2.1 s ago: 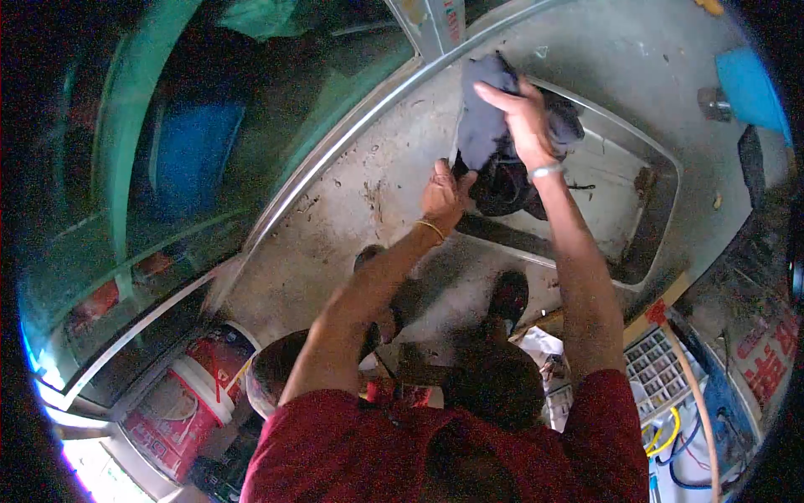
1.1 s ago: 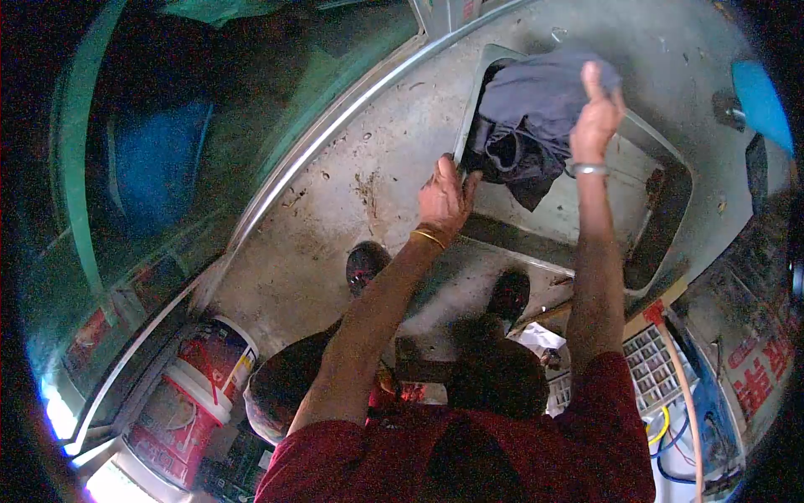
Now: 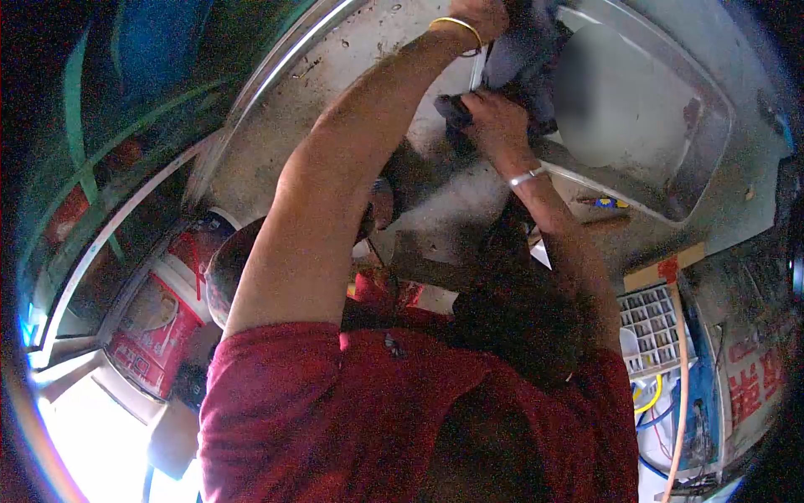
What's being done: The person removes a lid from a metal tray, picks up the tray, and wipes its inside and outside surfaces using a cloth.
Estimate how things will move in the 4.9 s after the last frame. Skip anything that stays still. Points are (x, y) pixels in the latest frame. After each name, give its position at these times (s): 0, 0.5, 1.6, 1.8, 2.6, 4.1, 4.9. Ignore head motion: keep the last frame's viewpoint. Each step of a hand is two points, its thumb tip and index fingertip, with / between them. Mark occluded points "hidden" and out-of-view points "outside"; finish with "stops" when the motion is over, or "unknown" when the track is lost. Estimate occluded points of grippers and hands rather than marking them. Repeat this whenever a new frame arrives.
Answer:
stainless steel rectangular tray: (597, 98) (604, 107) (583, 106) (586, 107) (585, 109) (589, 107) (617, 123)
dark grey cloth: (515, 73) (572, 126) (621, 151) (609, 150) (634, 184) (616, 168) (708, 219)
left hand: (491, 20)/(478, 14) (492, 10)/outside (486, 19)/(474, 9) (502, 18)/(493, 16) (500, 21)/(481, 10) (501, 21)/(487, 6) (506, 18)/(490, 6)
right hand: (471, 120)/(469, 100) (563, 180)/(582, 166) (573, 171)/(592, 177) (540, 162)/(561, 160) (661, 254)/(668, 244) (563, 178)/(586, 181) (754, 265)/(764, 269)

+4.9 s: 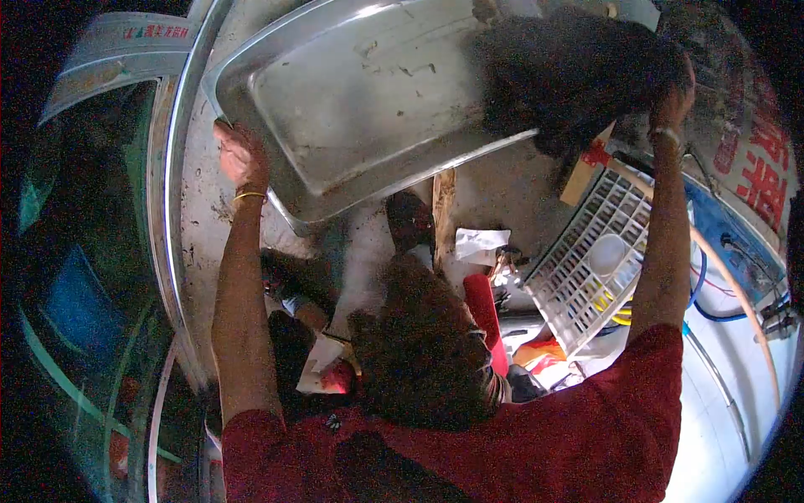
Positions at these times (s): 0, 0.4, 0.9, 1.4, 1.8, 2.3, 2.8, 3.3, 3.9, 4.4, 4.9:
stainless steel rectangular tray: (408, 94) (388, 83) (383, 80) (477, 6) (393, 144) (352, 502) outside outside outside outside outside
dark grey cloth: (578, 78) (526, 61) (543, 106) (739, 175) (733, 391) outside (646, 270) (749, 399) outside (247, 458) (662, 300)
left hand: (243, 123)/(230, 124) (239, 128)/(219, 125) (236, 128)/(221, 125) (284, 110)/(287, 95) unknown
right hand: (662, 70)/(676, 62) (535, 46)/(551, 24) (567, 96)/(576, 80) (748, 137)/(767, 118) unknown

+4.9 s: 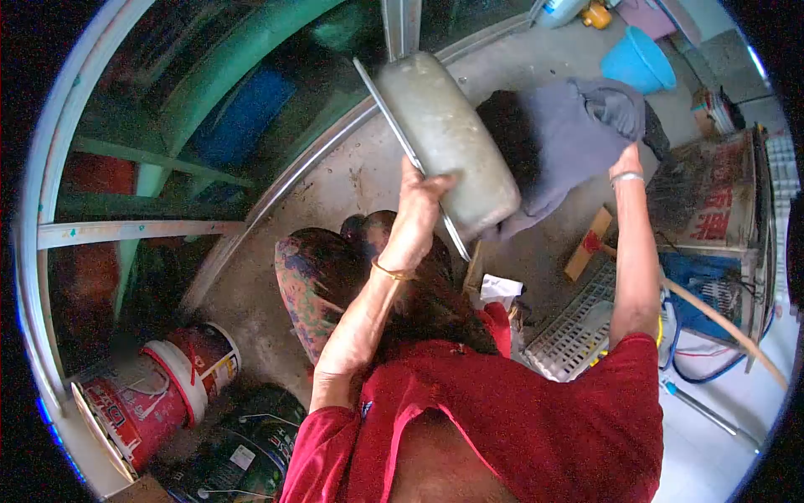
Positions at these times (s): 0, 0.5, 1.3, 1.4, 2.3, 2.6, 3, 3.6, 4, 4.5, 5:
stainless steel rectangular tray: (446, 145) (437, 161) (427, 160) (426, 156) (515, 140) (511, 134) (514, 146) (547, 139) (539, 150) (518, 158) (540, 139)
dark grey cloth: (568, 138) (503, 177) (469, 128) (476, 134) (548, 226) (535, 205) (502, 227) (506, 251) stops
left hand: (452, 175)/(436, 145) (398, 175)/(386, 170) (385, 181)/(366, 182) (384, 181)/(368, 183) (499, 124)/(483, 115) (504, 126)/(491, 122) (502, 124)/(491, 124) (571, 179)/(569, 141) (520, 155)/(528, 158) (477, 162)/(498, 161) (513, 140)/(531, 140)
right hand: (615, 110)/(614, 97) (497, 186)/(495, 165) (460, 136)/(467, 121) (486, 169)/(495, 156) (572, 236)/(560, 216) (531, 228)/(557, 209) (528, 240)/(533, 227) (520, 218)/(518, 206) (560, 192)/(552, 185) (544, 209)/(535, 200) (566, 216)/(563, 211)

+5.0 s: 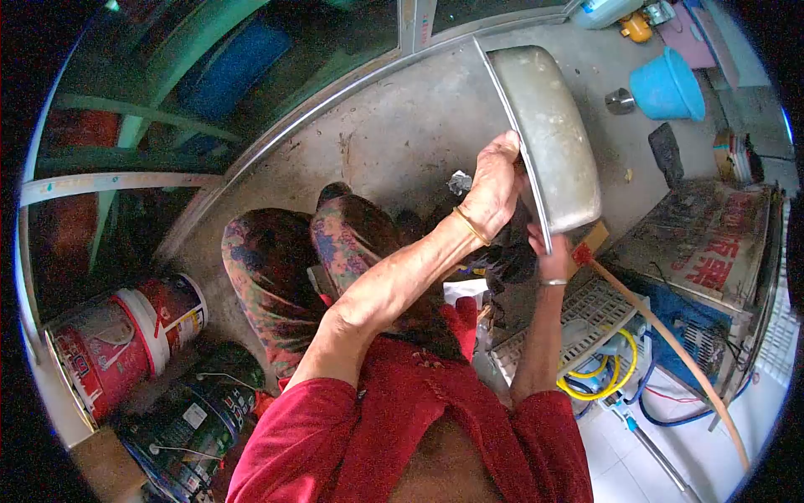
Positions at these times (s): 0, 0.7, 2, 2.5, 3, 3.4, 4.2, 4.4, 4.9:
stainless steel rectangular tray: (546, 138) (551, 127) (438, 148) (418, 140) (438, 136) (535, 142) (559, 154) (560, 151) (533, 147)
dark grey cloth: (502, 251) (502, 251) (502, 251) (502, 251) (502, 251) (502, 251) (502, 251) (481, 223) (407, 145)
left hand: (513, 134)/(534, 138) (494, 123)/(504, 127) (491, 162)/(487, 155) (495, 144)/(489, 145) (481, 156)/(475, 153) (474, 169)/(476, 161) (465, 205)/(495, 200) (461, 221)/(467, 216) (371, 117)/(379, 119)
right hand: (560, 226)/(557, 220) (569, 163)/(577, 130) (536, 227)/(553, 221) (522, 176)/(521, 140) (512, 129)/(516, 126) (582, 152)/(586, 145) (597, 177)/(604, 174) (601, 181)/(605, 175) (580, 169)/(579, 159)

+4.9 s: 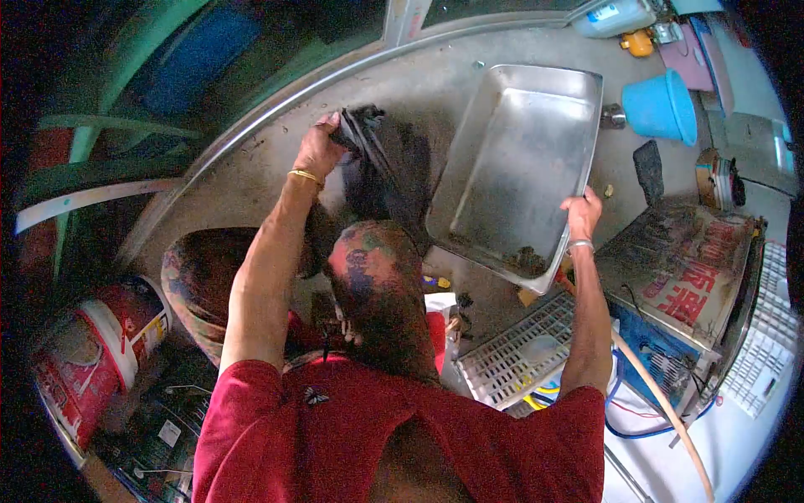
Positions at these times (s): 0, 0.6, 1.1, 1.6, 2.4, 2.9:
stainless steel rectangular tray: (521, 170) (486, 142) (488, 147) (484, 131) (465, 133) (480, 141)
dark grey cloth: (383, 163) (350, 37) (408, 103) (441, 205) (398, 163) (398, 163)
left hand: (344, 123)/(352, 125) (400, 31)/(402, 34) (439, 111)/(447, 101) (458, 238)/(458, 240) (455, 126)/(458, 119) (460, 141)/(461, 132)
right hand: (569, 200)/(570, 189) (537, 190)/(536, 182) (528, 190)/(530, 182) (530, 196)/(534, 181) (465, 209)/(469, 197) (482, 222)/(489, 204)

